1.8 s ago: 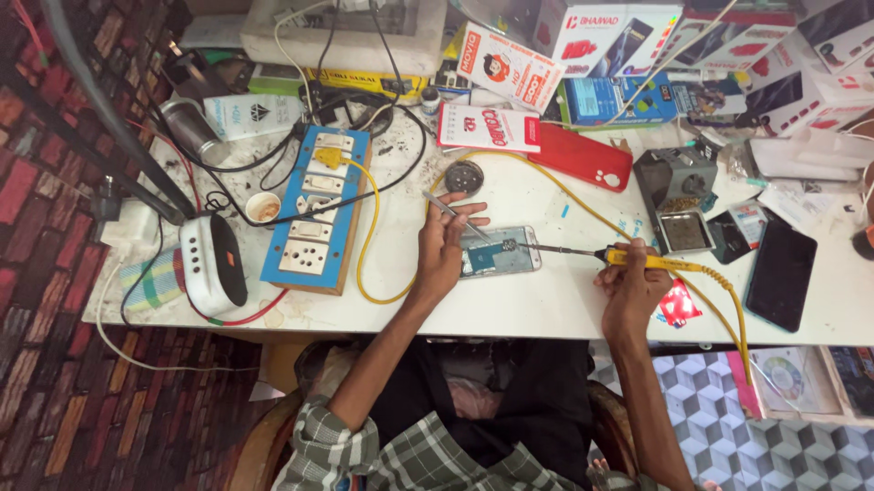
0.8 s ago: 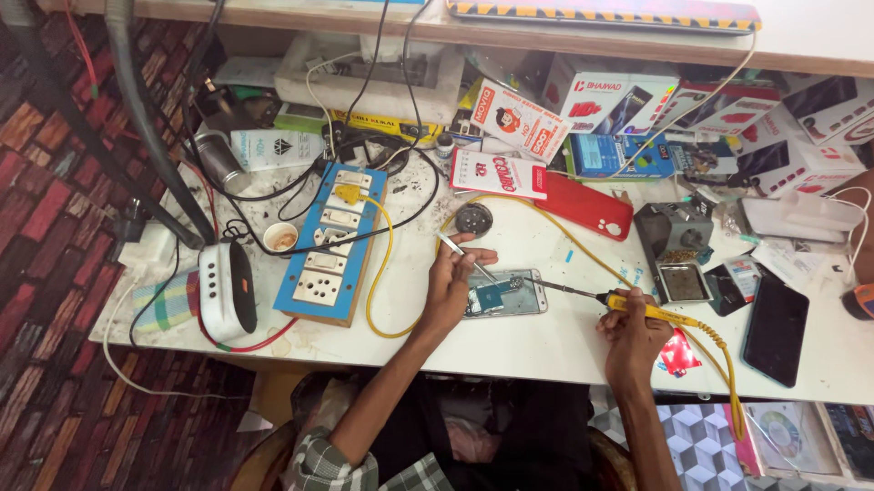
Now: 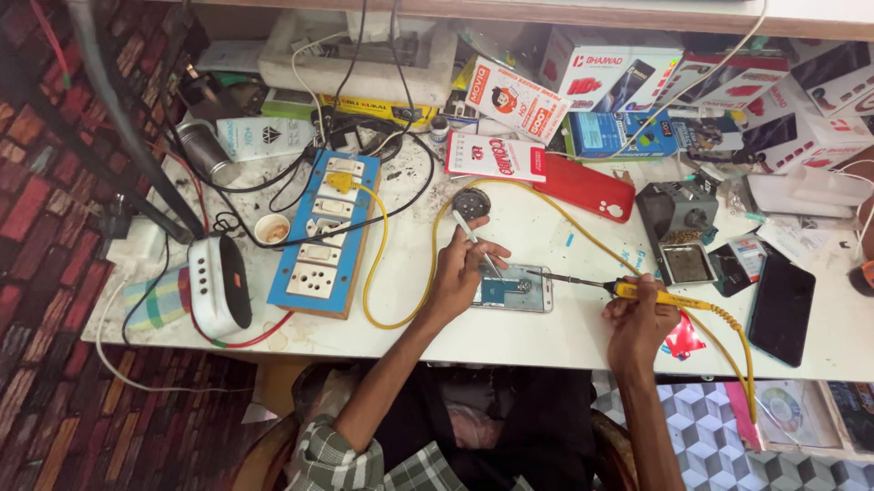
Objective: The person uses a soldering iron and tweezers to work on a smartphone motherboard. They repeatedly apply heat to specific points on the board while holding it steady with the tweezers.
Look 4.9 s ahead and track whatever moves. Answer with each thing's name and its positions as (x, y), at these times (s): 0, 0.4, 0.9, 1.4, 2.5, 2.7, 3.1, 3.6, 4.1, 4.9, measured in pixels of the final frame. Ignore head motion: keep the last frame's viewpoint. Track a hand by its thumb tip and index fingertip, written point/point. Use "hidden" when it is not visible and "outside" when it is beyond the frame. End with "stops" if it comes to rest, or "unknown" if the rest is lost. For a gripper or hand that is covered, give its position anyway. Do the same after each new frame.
metal tweezers: (477, 243) (474, 234) (472, 248) (473, 248) (431, 257) (440, 258) (448, 260) (446, 259) (452, 264) (445, 258)
left hand: (478, 240)/(486, 217) (482, 237)/(488, 221) (475, 245)/(482, 232) (476, 241)/(482, 228) (437, 256)/(450, 262) (444, 258)/(458, 264) (454, 254)/(464, 266) (451, 256)/(464, 262) (456, 261)/(463, 262) (452, 258)/(465, 252)
right hand: (650, 274)/(628, 282) (667, 282)/(642, 295) (679, 284)/(639, 276) (654, 291)/(638, 286) (640, 276)/(619, 286) (638, 275)/(618, 284) (628, 276)/(611, 286) (624, 277)/(606, 287) stops

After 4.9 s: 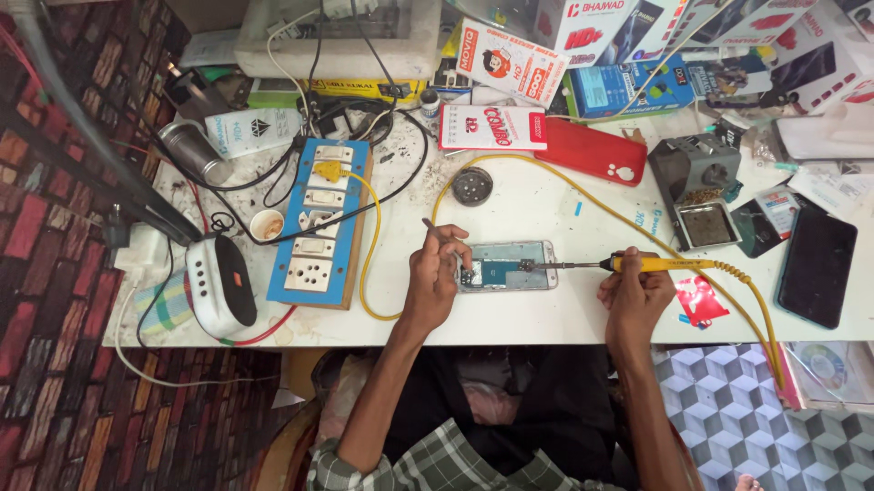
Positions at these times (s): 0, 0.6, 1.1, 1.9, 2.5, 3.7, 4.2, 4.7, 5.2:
yellow soldering iron: (621, 263) (622, 261) (649, 261) (640, 270) (639, 269) (635, 272) (637, 270) (635, 274) (643, 271)
right hand: (634, 249)/(617, 260) (634, 247)/(618, 259) (673, 251)/(651, 260) (662, 256)/(646, 268) (661, 254)/(639, 268) (655, 256)/(636, 271) (651, 256)/(634, 272) (649, 258)/(634, 275) (663, 259)/(652, 274)

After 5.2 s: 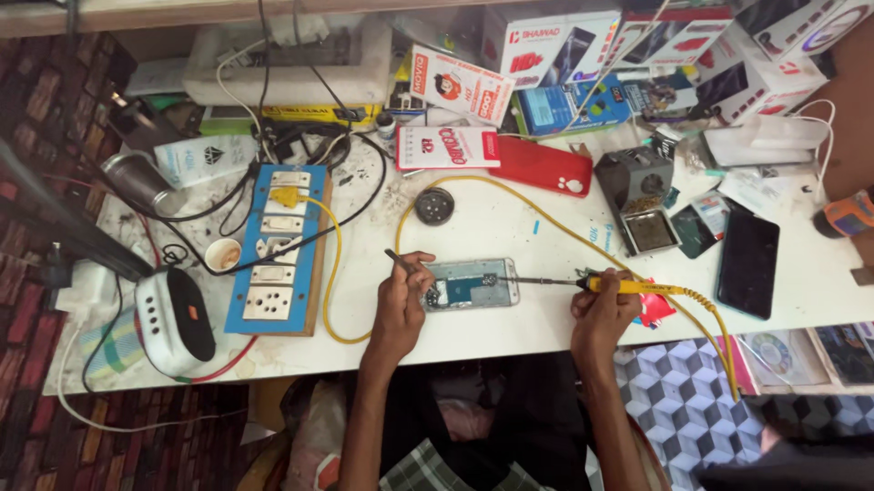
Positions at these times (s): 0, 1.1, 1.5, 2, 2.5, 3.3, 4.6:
yellow soldering iron: (595, 284) (593, 284) (590, 280) (590, 283) (587, 284) (587, 284) (592, 253)
metal tweezers: (407, 267) (419, 282) (418, 274) (417, 274) stops
right hand: (612, 271)/(604, 286) (613, 265)/(604, 279) (608, 267)/(593, 278) (609, 268)/(594, 283) (604, 269)/(591, 286) (602, 270)/(592, 286) (609, 256)/(595, 245)

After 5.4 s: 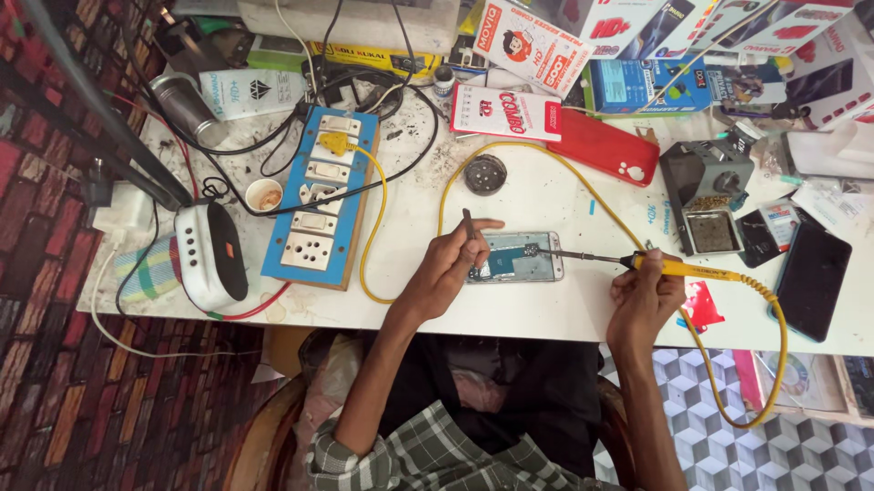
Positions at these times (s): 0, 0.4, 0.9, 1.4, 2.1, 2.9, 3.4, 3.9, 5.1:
yellow soldering iron: (642, 263) (645, 261) (662, 267) (662, 269) (731, 319) (699, 282) (653, 274) (649, 273) (646, 265)
left hand: (480, 236)/(499, 227) (468, 235)/(485, 203) (469, 239)/(478, 198) (466, 245)/(489, 224) (469, 241)/(490, 223) stops
right hand: (658, 252)/(645, 260) (663, 246)/(648, 262) (687, 260)/(661, 271) (679, 269)/(671, 255) (727, 312)/(767, 327) (714, 292)/(705, 279) (673, 260)/(652, 271) (670, 261)/(651, 266) (665, 253)/(646, 258)

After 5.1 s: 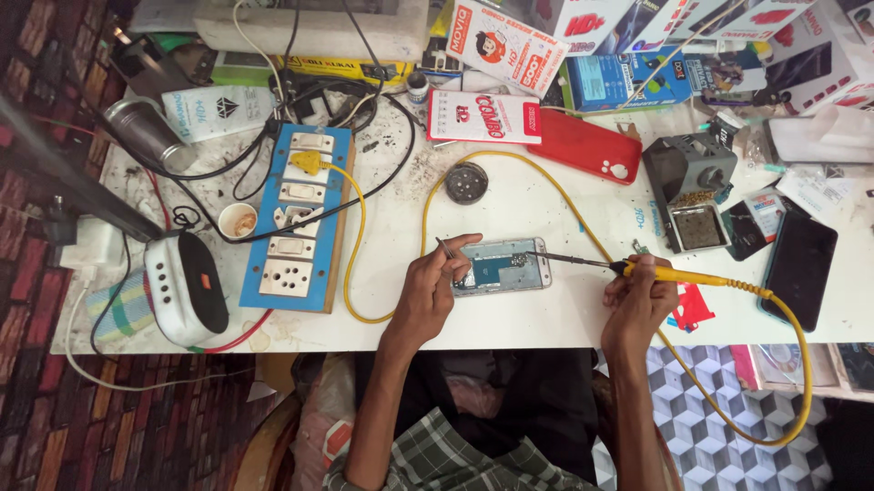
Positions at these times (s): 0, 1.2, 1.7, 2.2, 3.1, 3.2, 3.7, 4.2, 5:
left hand: (451, 259)/(474, 235) (450, 251)/(473, 243) (457, 254)/(477, 227) (448, 254)/(471, 237) (449, 257)/(470, 253) (450, 255)/(470, 252) (452, 251)/(469, 258) (452, 255)/(467, 248) (444, 262)/(469, 248)

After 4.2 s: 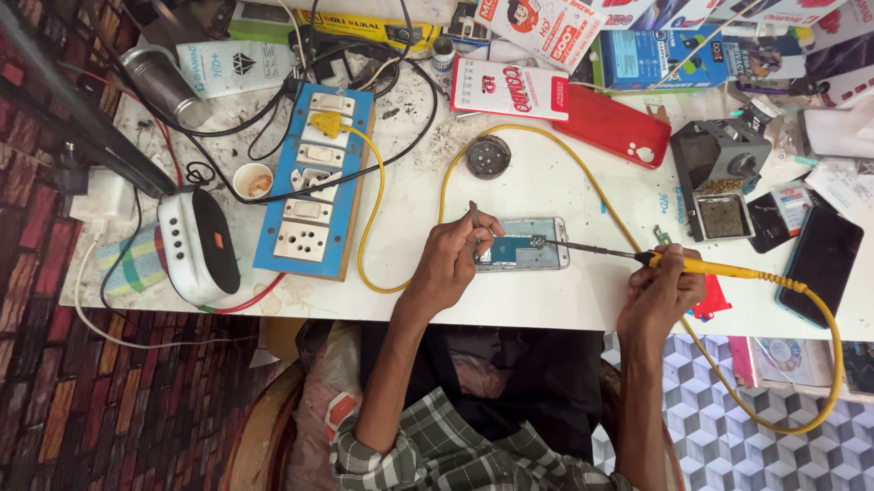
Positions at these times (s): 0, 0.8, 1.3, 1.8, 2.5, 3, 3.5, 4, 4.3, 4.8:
left hand: (477, 230)/(492, 224) (467, 236)/(495, 224) (476, 235)/(493, 229) (470, 238)/(494, 230) (471, 238)/(495, 232) (471, 240)/(496, 236) (463, 233)/(484, 233) (456, 245)/(483, 234) stops
right hand: (680, 247)/(658, 258) (684, 247)/(662, 258) (680, 248)/(656, 256) (684, 250)/(660, 259) (680, 248)/(657, 257) (694, 255)/(669, 258) (689, 239)/(677, 244) (681, 245)/(666, 253) stops

